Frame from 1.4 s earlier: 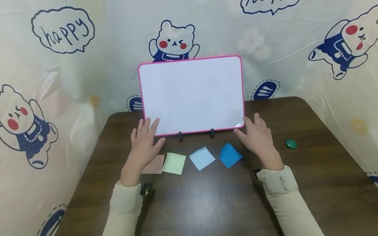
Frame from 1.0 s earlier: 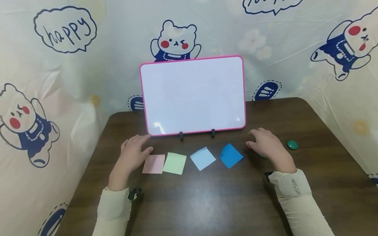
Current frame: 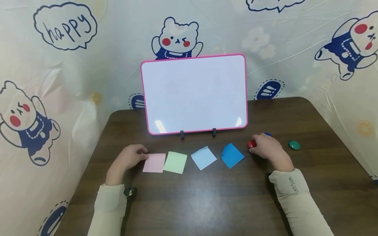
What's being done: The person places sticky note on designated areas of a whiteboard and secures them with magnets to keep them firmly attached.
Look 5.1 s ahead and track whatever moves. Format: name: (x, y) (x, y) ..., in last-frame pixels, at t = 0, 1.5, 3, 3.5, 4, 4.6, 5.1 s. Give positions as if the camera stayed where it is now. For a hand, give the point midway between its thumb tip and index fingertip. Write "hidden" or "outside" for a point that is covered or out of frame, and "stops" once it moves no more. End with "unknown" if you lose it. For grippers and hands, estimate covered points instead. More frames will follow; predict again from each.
pink sticky note: (154, 163) (157, 156) (158, 136) (166, 123) (168, 110) (167, 102) (164, 94)
left hand: (141, 155) (144, 147) (144, 128) (151, 117) (151, 104) (149, 96) (146, 89)

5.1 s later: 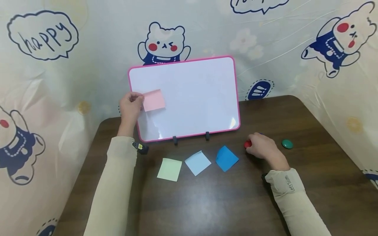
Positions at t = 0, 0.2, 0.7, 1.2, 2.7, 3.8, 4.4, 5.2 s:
pink sticky note: (154, 100) (152, 98) (150, 93) stops
red round magnet: (248, 144) (248, 144) (247, 144) (247, 145) (232, 125) (197, 109) (184, 101) (166, 96)
left hand: (135, 96) (133, 92) (133, 87) stops
right hand: (243, 145) (243, 145) (242, 146) (242, 146) (226, 128) (191, 113) (178, 105) (159, 100)

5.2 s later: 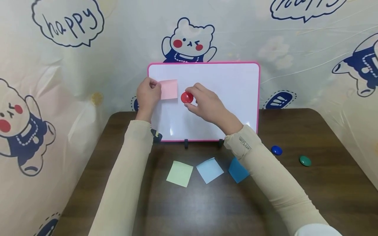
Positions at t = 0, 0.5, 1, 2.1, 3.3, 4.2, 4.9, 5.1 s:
red round magnet: (187, 98) (178, 90) (178, 90) (165, 80) stops
left hand: (152, 83) (152, 82) (152, 79) (152, 79) (152, 79) (151, 81) (151, 100) (162, 118)
right hand: (180, 101) (171, 93) (170, 92) (159, 82) (160, 82) (202, 97) (272, 136) (277, 143)

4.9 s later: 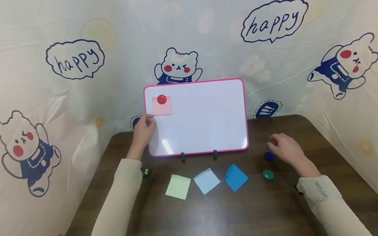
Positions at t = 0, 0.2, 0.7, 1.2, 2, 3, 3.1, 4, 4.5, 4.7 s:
light green sticky note: (178, 187) (178, 187) (179, 187) (181, 187) (186, 169) (186, 163) (185, 162) (186, 149) (186, 144) (185, 141)
blue round magnet: (269, 156) (269, 156) (269, 154) (269, 154) (270, 155) (273, 150) (272, 149) (270, 147) (270, 146) (269, 144)
left hand: (148, 119) (158, 135) (169, 181) (170, 178) (172, 165) (171, 158) (171, 156) (172, 143) (172, 137) (172, 135)
right hand: (263, 143) (268, 149) (264, 155) (264, 154) (265, 155) (266, 151) (266, 149) (265, 147) (265, 146) (263, 144)

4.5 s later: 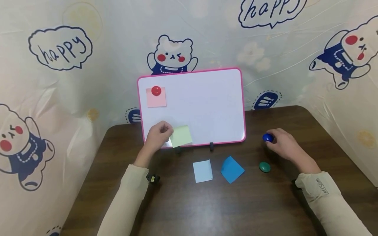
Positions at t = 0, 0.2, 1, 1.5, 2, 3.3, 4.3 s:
light green sticky note: (181, 136) (180, 134) (183, 123) (184, 113) (183, 107) (180, 98) (180, 98)
blue round magnet: (268, 138) (266, 136) (260, 131) (261, 130) (259, 129) (252, 126) (227, 116)
left hand: (167, 130) (167, 128) (169, 115) (169, 106) (169, 99) (166, 90) (166, 89)
right hand: (262, 138) (260, 136) (254, 131) (254, 130) (253, 130) (246, 127) (221, 118)

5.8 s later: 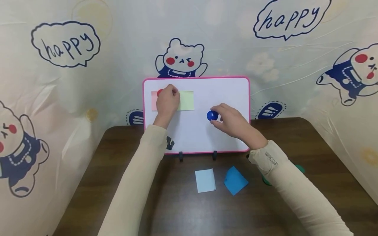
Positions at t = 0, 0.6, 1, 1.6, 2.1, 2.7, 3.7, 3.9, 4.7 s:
blue round magnet: (213, 115) (199, 101) (190, 94) (185, 92) stops
left hand: (171, 92) (171, 92) (171, 92) (171, 92) (171, 92) (170, 93) (183, 154) (189, 169) (195, 177)
right hand: (206, 117) (193, 103) (183, 96) (179, 93) (178, 93) (180, 92) (233, 135) (246, 151) (260, 180)

